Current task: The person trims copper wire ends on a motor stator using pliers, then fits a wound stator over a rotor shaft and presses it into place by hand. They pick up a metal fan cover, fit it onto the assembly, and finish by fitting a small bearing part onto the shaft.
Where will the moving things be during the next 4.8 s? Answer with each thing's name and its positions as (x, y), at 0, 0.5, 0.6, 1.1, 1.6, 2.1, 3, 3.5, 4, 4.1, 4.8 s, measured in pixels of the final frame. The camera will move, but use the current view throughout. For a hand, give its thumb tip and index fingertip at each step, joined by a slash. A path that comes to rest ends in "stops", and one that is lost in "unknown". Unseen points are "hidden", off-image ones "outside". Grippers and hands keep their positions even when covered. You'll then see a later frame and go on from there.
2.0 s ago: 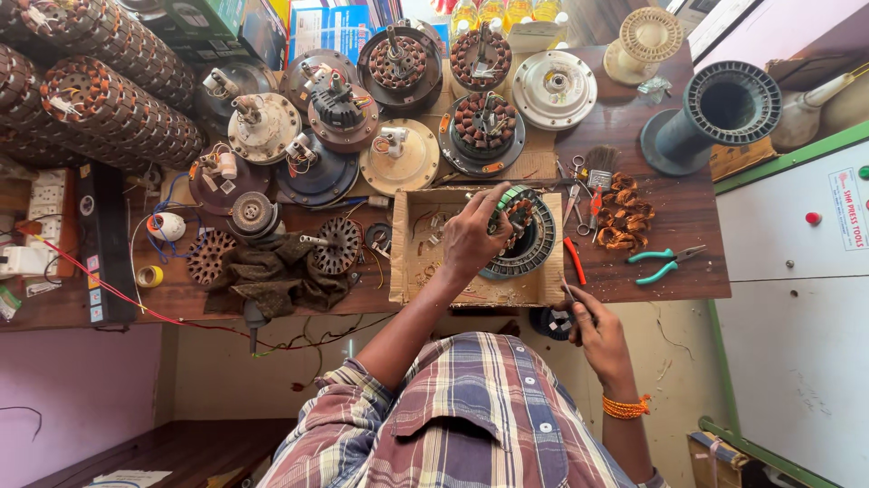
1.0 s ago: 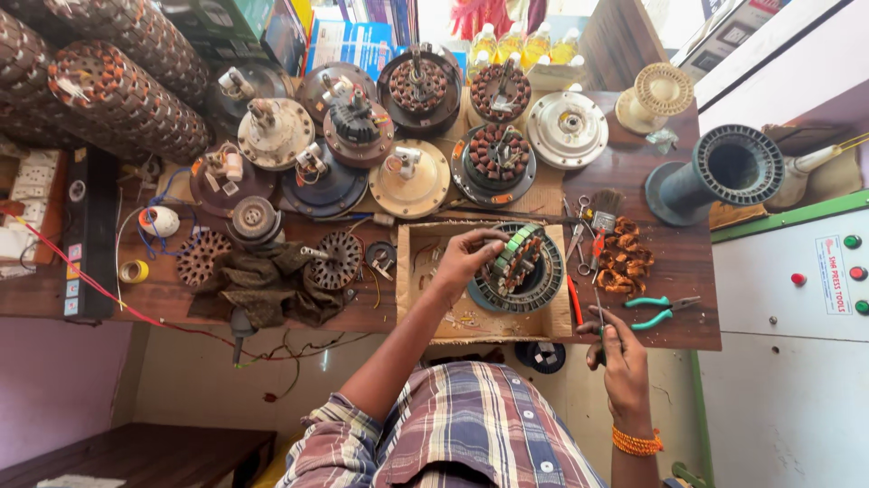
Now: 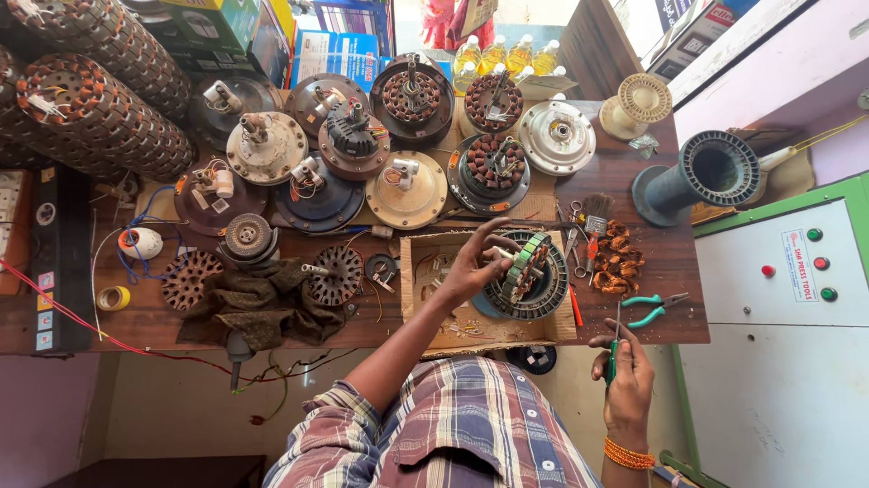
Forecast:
thin green-handled hand tool: (614, 350) (615, 351) (616, 350) (622, 313) (587, 317) (589, 294) (568, 317) (528, 301) (520, 301) (519, 301) (526, 316)
left hand: (510, 263)/(507, 218) (513, 264)/(501, 206) (512, 263)/(503, 214) (510, 265)/(506, 228) (516, 264)/(522, 247) (501, 255)/(501, 246) (520, 285)/(507, 259) (508, 286)/(501, 251) (505, 292)/(498, 256) (506, 293)/(498, 258) (513, 298)/(506, 265)
right hand: (625, 339)/(608, 322) (627, 341)/(609, 325) (627, 340)/(609, 324) (645, 300)/(629, 290) (593, 291)/(572, 284) (601, 297)/(582, 292) (554, 313)/(559, 295) (518, 301)/(517, 278) (514, 300)/(511, 282) (514, 301)/(511, 282) (521, 311)/(521, 284)

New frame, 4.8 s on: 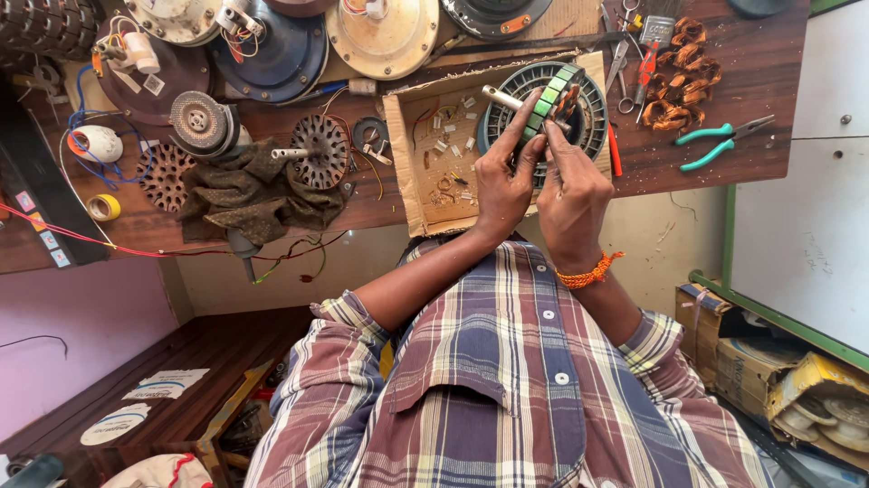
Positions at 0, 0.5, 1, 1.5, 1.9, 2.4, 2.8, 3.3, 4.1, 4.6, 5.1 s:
thin green-handled hand tool: (557, 160) (548, 158) (599, 176) (639, 191) (633, 160) hidden hidden hidden hidden hidden hidden
aluminium pressure cooker lid with black handle: hidden hidden hidden hidden hidden hidden outside outside (566, 69) (437, 236) (442, 256)
small metal safety valve with nut: hidden hidden hidden hidden hidden hidden hidden hidden (565, 130) (496, 234) (462, 287)
left hand: (540, 137)/(531, 93) (538, 137)/(529, 93) (528, 132)/(522, 88) (477, 125)/(478, 105) (473, 147)/(482, 142) (449, 122)/(454, 112) (403, 173)/(401, 173) (399, 202)/(409, 199) (424, 187)/(391, 120) (384, 336)/(433, 275) (399, 313)/(385, 268)
right hand: (551, 153)/(551, 119) (548, 153)/(550, 118) (581, 138)/(578, 116) (653, 139)/(638, 134) (625, 165)/(628, 142) outside outside outside (675, 148)/outside (475, 206)/(449, 159) (484, 199)/(456, 194)

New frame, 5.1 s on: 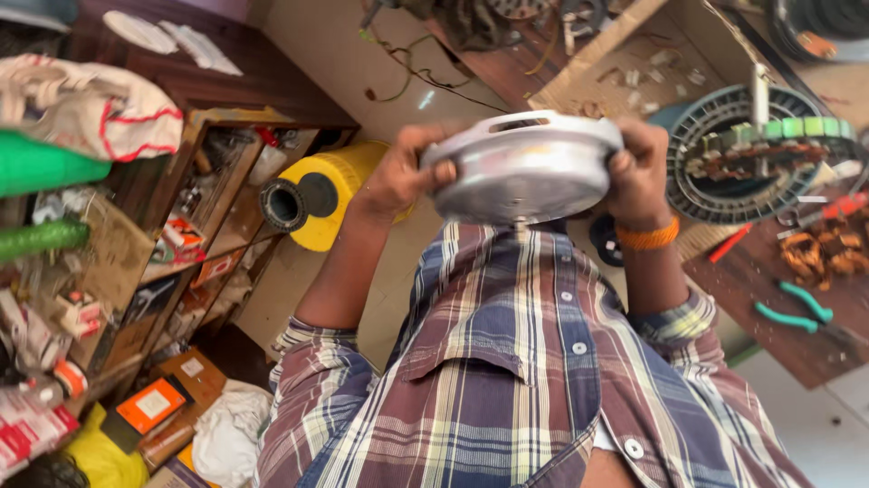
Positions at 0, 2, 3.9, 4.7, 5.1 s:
aluminium pressure cooker lid with black handle: (523, 169) (377, 274) (357, 320) (276, 258) (301, 199)
pink-handled pliers: hidden hidden hidden (387, 196) (505, 245)
small metal safety valve with nut: (516, 205) (382, 281) (358, 336) (263, 291) (279, 239)
left hand: (460, 168)/(478, 128) (387, 280)/(389, 276) (357, 355)/(363, 341) (237, 312)/(252, 286) (294, 262)/(281, 250)
right hand: (615, 157)/(587, 135) (287, 98)/(302, 93) unknown

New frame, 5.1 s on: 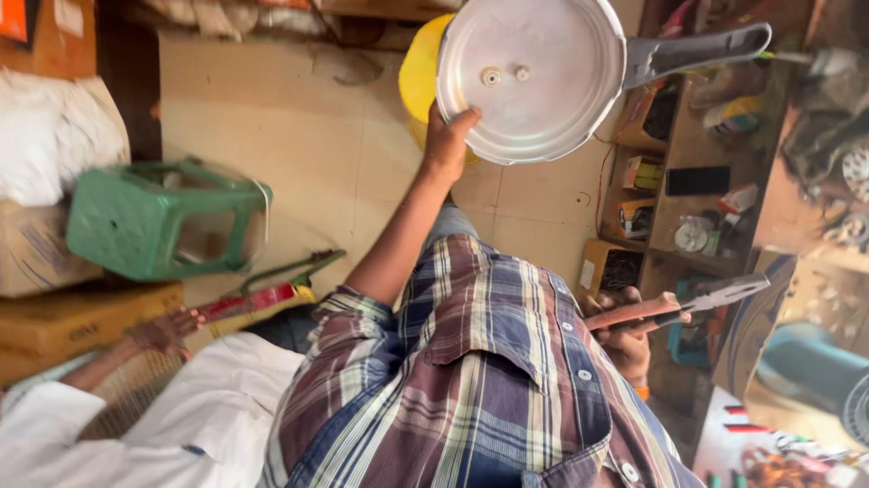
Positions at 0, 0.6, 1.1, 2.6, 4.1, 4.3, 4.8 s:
aluminium pressure cooker lid with black handle: (531, 75) outside (851, 206) (699, 264) (648, 256) (706, 283) (708, 274)
pink-handled pliers: (686, 302) (705, 361) (712, 250) (629, 272) (709, 452) (721, 454) (763, 460)
small metal safety valve with nut: (490, 77) (833, 11) (828, 151) hidden (646, 224) (699, 246) (715, 233)
left hand: (476, 109)/(470, 84) (747, 48)/outside (760, 143)/(835, 107) (666, 224)/(724, 216) (635, 196)/(650, 198) (683, 232)/(732, 208) (691, 224)/(737, 202)
right hand: (614, 333)/(627, 282) (649, 380)/(684, 344) (673, 323)/(694, 260) (608, 313)/(607, 249) (709, 443)/(747, 463) unknown

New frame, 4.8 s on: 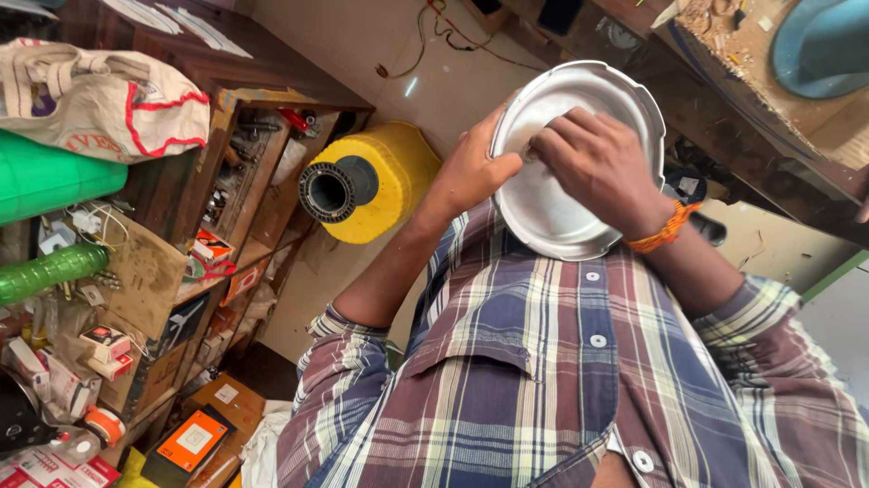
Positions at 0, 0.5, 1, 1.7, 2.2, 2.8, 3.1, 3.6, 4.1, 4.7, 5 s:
aluminium pressure cooker lid with black handle: (577, 160) (597, 146) (626, 144) (643, 147) (613, 143) (617, 146) (625, 142) stops
small metal safety valve with nut: (530, 149) (548, 143) (567, 138) (577, 146) (574, 143) (570, 139) (568, 137) (566, 141) (570, 145) (575, 150) (576, 143)
left hand: (514, 158)/(526, 89) (530, 146)/(542, 76) (557, 153)/(575, 57) (563, 174)/(587, 60) (549, 161)/(560, 65) (543, 166)/(556, 70) (546, 174)/(558, 71) (544, 175)/(558, 72) (540, 178)/(554, 80) (542, 178)/(555, 85) (538, 178)/(549, 88)
right hand: (534, 157)/(544, 145) (557, 152)/(552, 133) (564, 141)/(604, 132) (573, 149)/(614, 139) (580, 156)/(572, 135) (573, 163)/(577, 142) (561, 159)/(576, 134) (568, 172)/(573, 140) (579, 172)/(570, 145) (583, 167)/(581, 141) (594, 156)/(586, 131)

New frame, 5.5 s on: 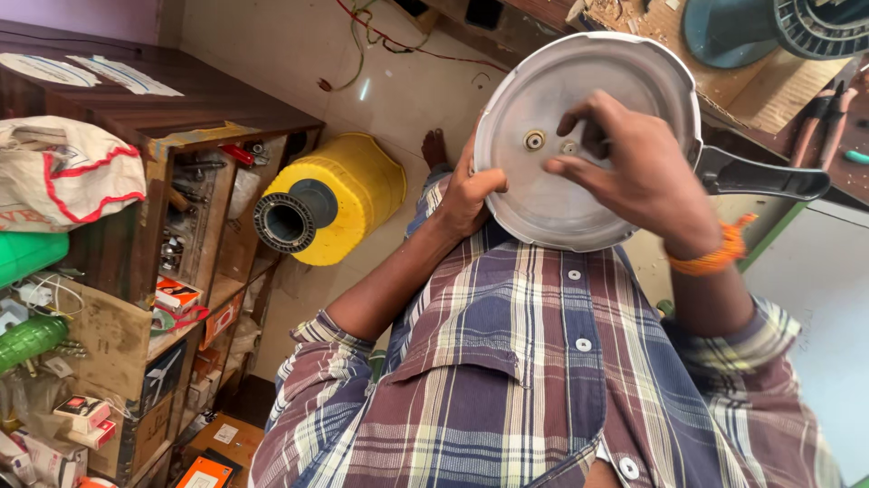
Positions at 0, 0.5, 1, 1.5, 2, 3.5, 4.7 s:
aluminium pressure cooker lid with black handle: (587, 141) (596, 153) (583, 173) (679, 280) (617, 368) (486, 114) outside
small metal safety valve with nut: (535, 140) (537, 150) hidden hidden hidden outside hidden
left hand: (500, 181)/(502, 108) (510, 194)/(516, 129) (499, 142)/(518, 135) (664, 129)/(679, 120) outside (461, 194)/(464, 167) outside
right hand: (560, 158)/(578, 128) (539, 150)/(572, 130) (651, 230)/(652, 186) (676, 316)/(668, 301) (595, 373)/(575, 366) outside outside/(689, 5)

